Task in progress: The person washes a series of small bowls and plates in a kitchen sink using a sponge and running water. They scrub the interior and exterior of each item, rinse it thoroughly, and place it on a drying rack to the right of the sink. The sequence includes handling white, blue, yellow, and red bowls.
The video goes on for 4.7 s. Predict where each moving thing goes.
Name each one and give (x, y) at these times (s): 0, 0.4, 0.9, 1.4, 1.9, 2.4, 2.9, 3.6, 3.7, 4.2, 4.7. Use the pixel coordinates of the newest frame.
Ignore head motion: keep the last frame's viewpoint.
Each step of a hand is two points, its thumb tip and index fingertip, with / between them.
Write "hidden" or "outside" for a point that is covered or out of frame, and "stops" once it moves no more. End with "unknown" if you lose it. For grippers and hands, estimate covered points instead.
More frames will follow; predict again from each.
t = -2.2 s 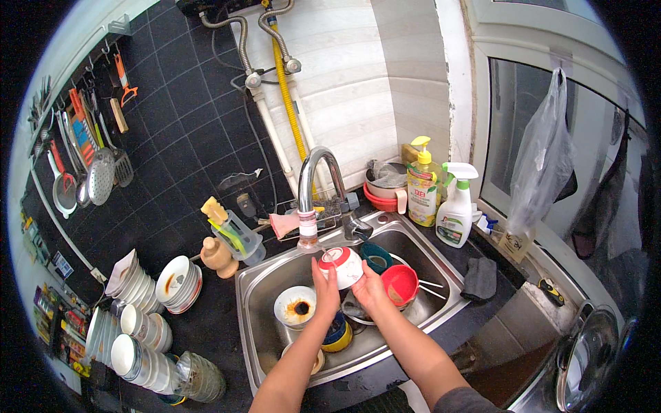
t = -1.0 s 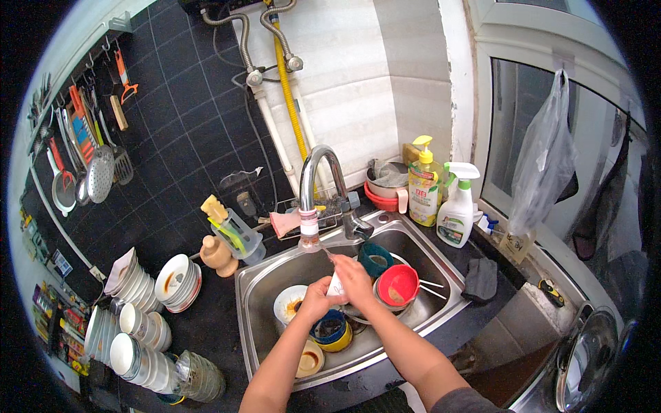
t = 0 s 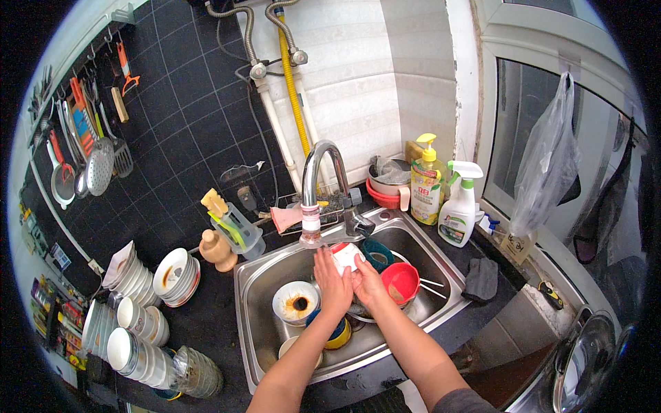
white bowl with red base: (345, 259) (335, 282) (334, 269) (341, 278) (336, 284) (339, 282) (338, 276) (341, 280) (348, 279) (341, 278) (339, 272)
left hand: (347, 267)/(328, 251) (336, 245)/(341, 259) (330, 270)/(325, 270) (326, 281)/(325, 279) (320, 277)/(317, 273) (334, 293)/(310, 273) (336, 292)/(311, 272) (331, 284)/(337, 281) (336, 283)/(340, 279) (335, 280)/(318, 272) (329, 290)/(313, 260)
right hand: (359, 255)/(349, 251) (341, 266)/(334, 262) (330, 287)/(331, 282) (340, 297)/(330, 279) (345, 285)/(358, 274) (346, 280)/(360, 278) (344, 285)/(356, 285) (357, 272)/(356, 266) (365, 271)/(364, 268) (354, 280)/(355, 279) (342, 286)/(341, 287)

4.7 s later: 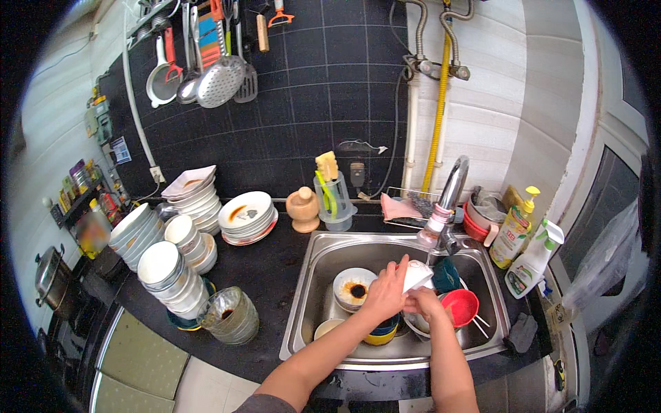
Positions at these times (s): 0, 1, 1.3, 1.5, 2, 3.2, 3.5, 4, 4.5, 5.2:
white bowl with red base: (415, 277) (283, 246) stops
small blue bowl: (384, 323) (384, 323) (384, 323) (378, 318) (382, 306) (424, 276) (421, 277) (424, 286) (422, 287) (415, 278)
left hand: (404, 289)/(404, 256) (281, 254)/(280, 256) (281, 254)/(281, 260) (288, 253)/(270, 264) (342, 273)/(342, 268) (420, 289)/(416, 274) (422, 295)/(415, 274) (422, 306)/(419, 287) (422, 307)/(419, 289) (414, 289)/(410, 274)
right hand: (408, 290)/(405, 290) (402, 291)/(398, 289) (393, 301)/(391, 301) (383, 336)/(384, 331) (387, 308)/(386, 309) (442, 277)/(430, 286) (445, 271)/(429, 274) (429, 270)/(434, 272) (425, 270)/(427, 265) (417, 274)/(425, 270)

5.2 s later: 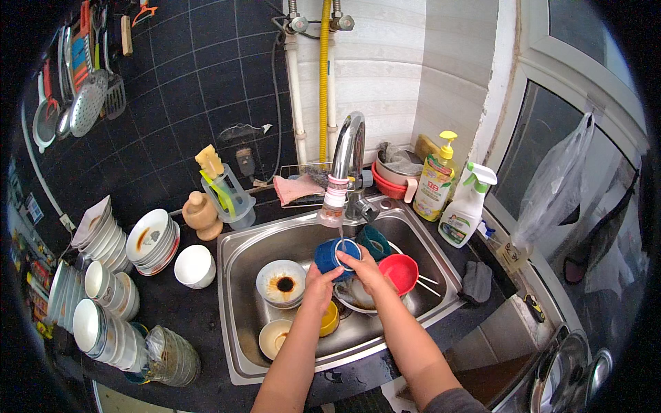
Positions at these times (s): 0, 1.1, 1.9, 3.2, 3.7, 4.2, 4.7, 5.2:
left hand: (341, 269)/(332, 254) (341, 261)/(314, 245) (337, 267)/(314, 248) (338, 269)/(315, 250) (332, 277)/(313, 256) (331, 275)/(308, 254) (336, 277)/(318, 258) (337, 275)/(312, 253)
right hand: (340, 252)/(349, 244) (349, 250)/(342, 251) (339, 281)/(333, 268) (337, 269)/(341, 275) (346, 266)/(351, 266) (334, 276)/(339, 280) (345, 266)/(350, 267) (338, 275)/(345, 279)

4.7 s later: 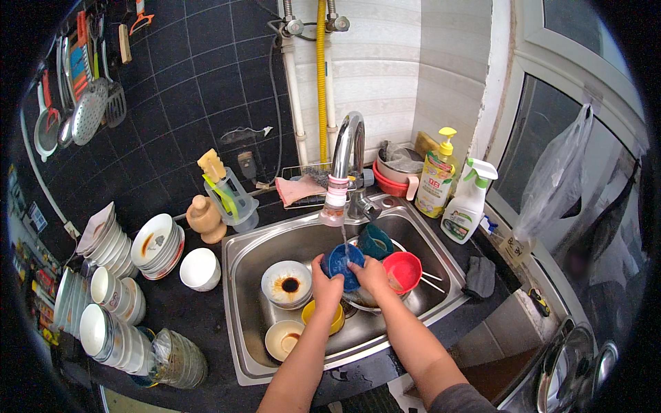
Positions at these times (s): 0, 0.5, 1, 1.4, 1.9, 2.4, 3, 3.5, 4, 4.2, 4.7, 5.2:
small blue bowl: (344, 265) (338, 259) (345, 265) (349, 272) (356, 275) (352, 262) (345, 262) (339, 261) (355, 256) stops
left hand: (340, 276)/(322, 258) (341, 274)/(315, 253) (339, 273)/(317, 255) (337, 279)/(334, 263) (346, 279)/(348, 266) (338, 259)/(335, 262) (330, 258)/(334, 262) (329, 270)/(319, 253) (362, 283)/(358, 257) (354, 286)/(355, 264) (347, 266)/(345, 257) (347, 269)/(348, 264)
right hand: (348, 265)/(354, 266) (342, 274)/(349, 278) (350, 262)/(359, 263) (354, 264)/(363, 257) (346, 257)/(347, 254) (342, 289)/(346, 271) (354, 291)/(352, 268) (361, 253)/(367, 236) (372, 258)/(377, 245) (370, 258)/(376, 246) (347, 258)/(360, 236) (345, 252)/(353, 238)

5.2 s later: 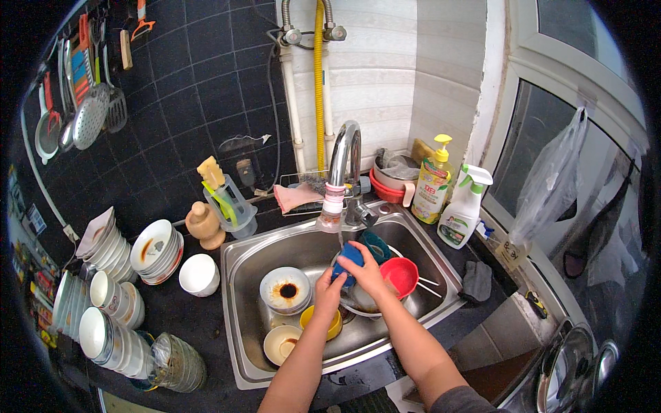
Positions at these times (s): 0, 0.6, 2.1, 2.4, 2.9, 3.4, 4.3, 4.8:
small blue bowl: (348, 264) (338, 263) (342, 259) (334, 265) (347, 266) (342, 272) stops
left hand: (345, 274)/(346, 270) (323, 266)/(334, 258) (340, 267)/(326, 262) (331, 264)/(324, 266) (337, 268)/(327, 266) (328, 264)/(320, 261) (338, 278)/(319, 259) (334, 280)/(320, 260)
right hand: (342, 258)/(351, 245) (353, 253)/(347, 256) (352, 258)/(348, 254) (336, 286)/(334, 279) (343, 291)/(331, 270) (350, 275)/(363, 269) (345, 268)/(356, 270) (347, 273)/(349, 277)

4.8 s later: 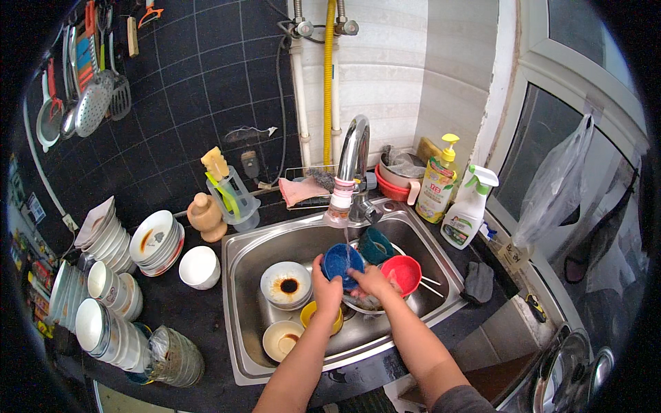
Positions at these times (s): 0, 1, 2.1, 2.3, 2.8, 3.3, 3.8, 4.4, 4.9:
small blue bowl: (342, 265) (352, 269) (347, 258) (343, 258) (351, 260) (332, 262) (304, 265) (272, 262) (199, 242)
dark teal cup: (375, 245) (375, 245) (375, 245) (375, 245) (375, 245) (375, 245) (374, 243) (353, 249) (344, 255)
left hand: (336, 277)/(323, 256) (334, 259)/(344, 268) (338, 277)/(328, 246) (334, 279)/(324, 249) (339, 269)/(338, 261) (330, 264)/(307, 250) (307, 283)/(290, 248) (271, 270)/(246, 245) (181, 248)/(188, 257)
right hand: (349, 269)/(350, 274) (366, 256)/(363, 270) (364, 257)/(362, 242) (359, 258)/(358, 241) (367, 250)/(362, 253) (358, 257)/(357, 250) (371, 259)/(375, 249) (356, 266)/(355, 256) (350, 271)/(349, 261)

